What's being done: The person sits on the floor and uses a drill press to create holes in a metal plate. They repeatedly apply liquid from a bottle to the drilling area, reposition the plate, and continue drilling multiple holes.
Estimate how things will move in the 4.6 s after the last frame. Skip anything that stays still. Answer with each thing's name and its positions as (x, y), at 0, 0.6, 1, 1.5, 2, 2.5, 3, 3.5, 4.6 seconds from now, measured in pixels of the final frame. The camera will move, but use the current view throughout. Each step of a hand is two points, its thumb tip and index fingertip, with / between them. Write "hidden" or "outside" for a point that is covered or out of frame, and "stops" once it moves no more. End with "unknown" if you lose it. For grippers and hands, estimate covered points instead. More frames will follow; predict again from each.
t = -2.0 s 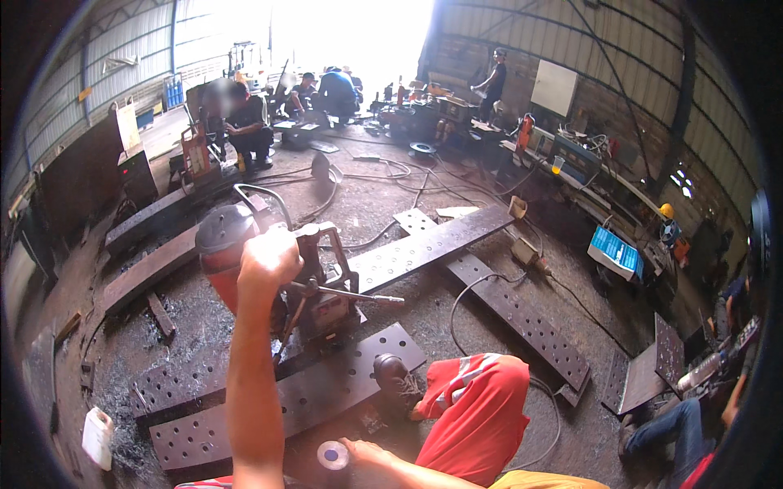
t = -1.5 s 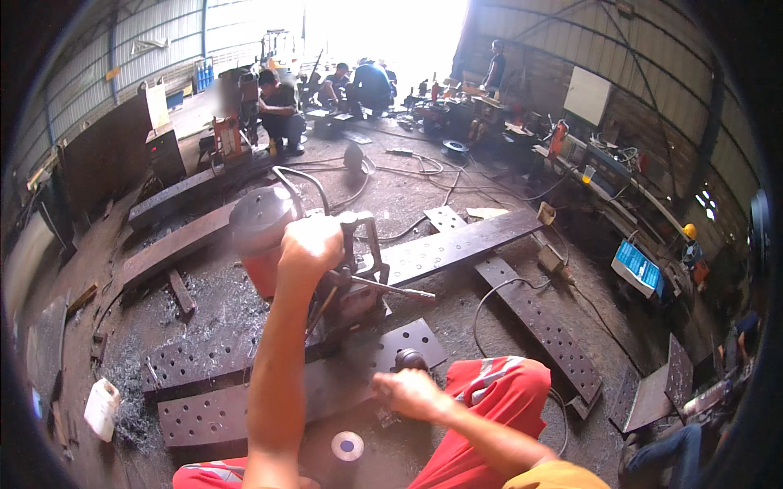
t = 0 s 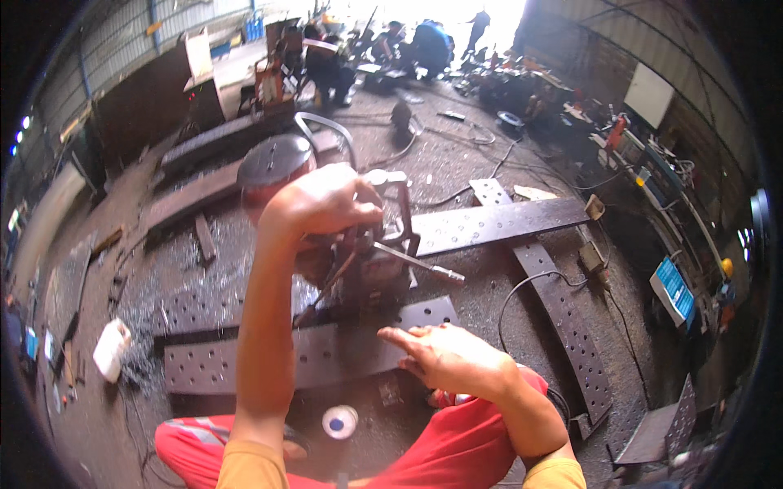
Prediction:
left hand: (375, 219)/(370, 209) (371, 210)/(359, 198) (365, 207)/(356, 193) (360, 202)/(354, 198) (363, 203)/(350, 195) (363, 202)/(348, 191) stops
right hand: (407, 366)/(389, 334) (392, 388)/(374, 354) (399, 391)/(379, 357) (395, 390)/(372, 353) (396, 391)/(374, 353) (398, 391)/(378, 355) stops

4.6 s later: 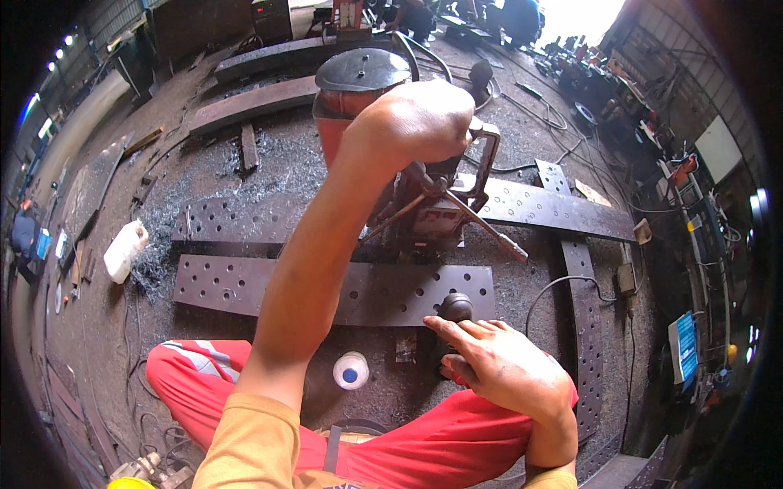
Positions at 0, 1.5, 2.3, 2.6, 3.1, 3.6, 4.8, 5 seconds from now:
left hand: (468, 139)/(452, 120) (463, 139)/(450, 118) (462, 137)/(450, 118) (462, 138)/(450, 118) (461, 138)/(449, 120) (462, 137)/(450, 115) (397, 187)/(397, 164) (399, 177)/(398, 157)
right hand: (450, 364)/(438, 318) (447, 363)/(436, 320) (447, 363)/(436, 320) (447, 363)/(435, 320) (448, 363)/(435, 321) (448, 363)/(435, 321) (489, 251)/(495, 218) (486, 249)/(493, 227)

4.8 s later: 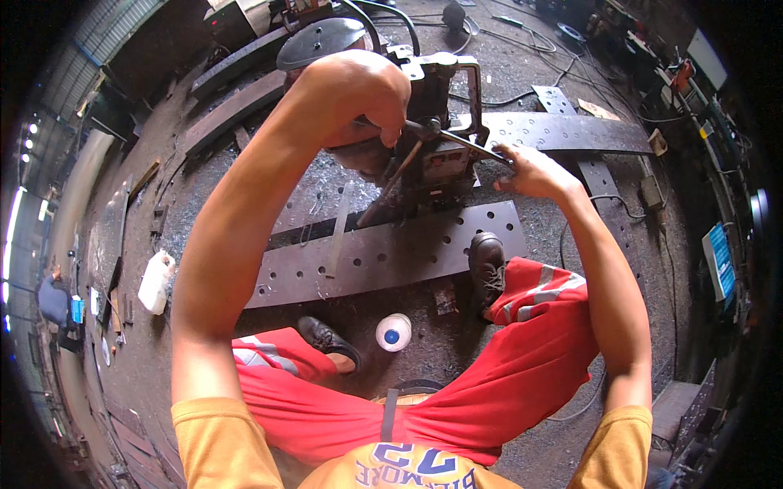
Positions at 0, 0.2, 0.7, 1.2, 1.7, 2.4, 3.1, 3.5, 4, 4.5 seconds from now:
left hand: (382, 138)/(376, 117) (380, 129)/(375, 110) (369, 123)/(371, 111) (367, 131)/(369, 114) (363, 130)/(366, 111) (371, 121)/(373, 106) (366, 130)/(369, 116) (366, 122)/(368, 109) (363, 127)/(365, 113) (358, 124)/(362, 109)
right hand: (499, 182)/(497, 148) (496, 181)/(499, 159) (501, 178)/(511, 172) (508, 177)/(513, 167) (510, 174)/(516, 168) stops

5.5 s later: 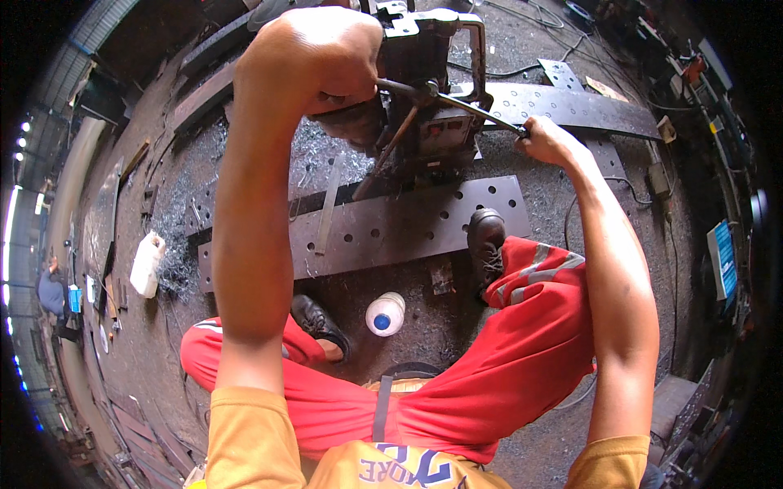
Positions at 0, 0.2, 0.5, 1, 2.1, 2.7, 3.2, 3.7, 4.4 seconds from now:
left hand: (353, 104)/(338, 92) (353, 102)/(342, 89) (349, 106)/(342, 90) (353, 93)/(342, 82) (352, 88)/(338, 79) (353, 89)/(341, 77) (355, 88)/(341, 75) (357, 88)/(344, 73) (352, 86)/(340, 79)

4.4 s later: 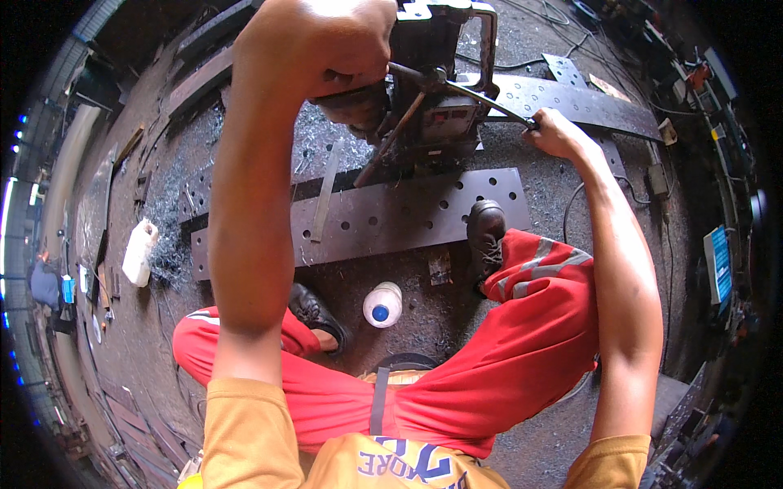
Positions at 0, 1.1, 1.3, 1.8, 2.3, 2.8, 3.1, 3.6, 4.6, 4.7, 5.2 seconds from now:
plastic bottle with blue cap: (383, 304) (383, 304) (383, 304) (383, 304) (422, 280) (426, 267) (397, 257) (384, 240) stops
three-spoke drill press feed handle: (436, 79) (434, 79) (434, 81) (403, 90) (349, 96) (321, 101) (331, 99) (329, 97) (349, 96) (345, 96) (406, 76)
left hand: (362, 64)/(350, 56) (366, 61)/(346, 59) outside (361, 300)/(348, 259) (431, 302)/(422, 265) (452, 278)/(430, 249) (420, 239)/(396, 236) (405, 216)/(384, 222) (406, 215)/(384, 221) (406, 214)/(385, 220) (407, 248)/(382, 228)
right hand: (526, 134)/(536, 127) (524, 136)/(532, 127) (520, 121)/(522, 104) (228, 76)/(243, 56) (248, 21)/(260, 15) (242, 13)/(249, 2) (244, 13)/outside (259, 16)/outside (290, 8)/outside (285, 10)/outside outside

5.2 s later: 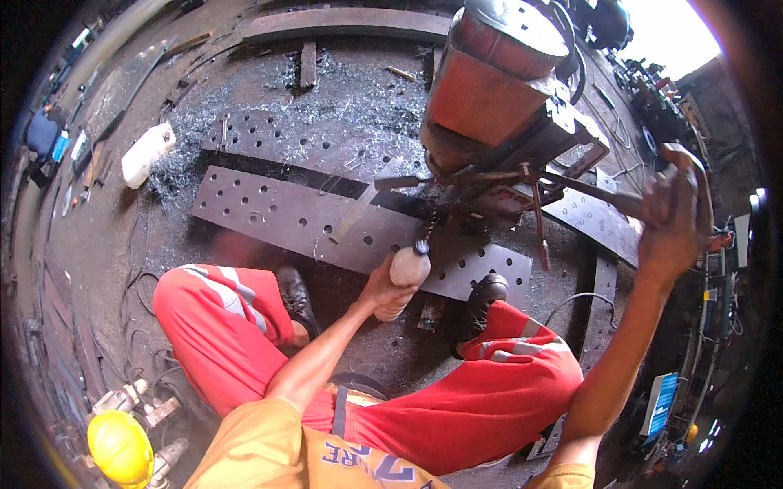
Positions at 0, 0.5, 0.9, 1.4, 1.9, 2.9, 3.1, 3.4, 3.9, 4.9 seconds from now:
plastic bottle with blue cap: (405, 275) (390, 314) stops
three-spoke drill press feed handle: (531, 172) (535, 168) (526, 175) (531, 171) (516, 167) (505, 160) stops
thin flat metal strip: (356, 210) (356, 210) (356, 210) (356, 210) (356, 210) (382, 217) (402, 199) (396, 189) (380, 183) (400, 194)
left hand: (417, 288)/(401, 259) (376, 313)/(381, 283) (369, 154)/(398, 144) (402, 162)/(410, 150) (352, 180)/(350, 181) (357, 233)/(358, 225) (366, 218)/(366, 206) (368, 212)/(369, 202) (367, 214)/(364, 206) (371, 208)/(367, 202)
right hand: (675, 171)/(674, 151) (569, 260)/(564, 257) (527, 251)/(515, 249) (627, 218)/(639, 204) (592, 225)/(590, 245) (566, 225)/(555, 240) stops

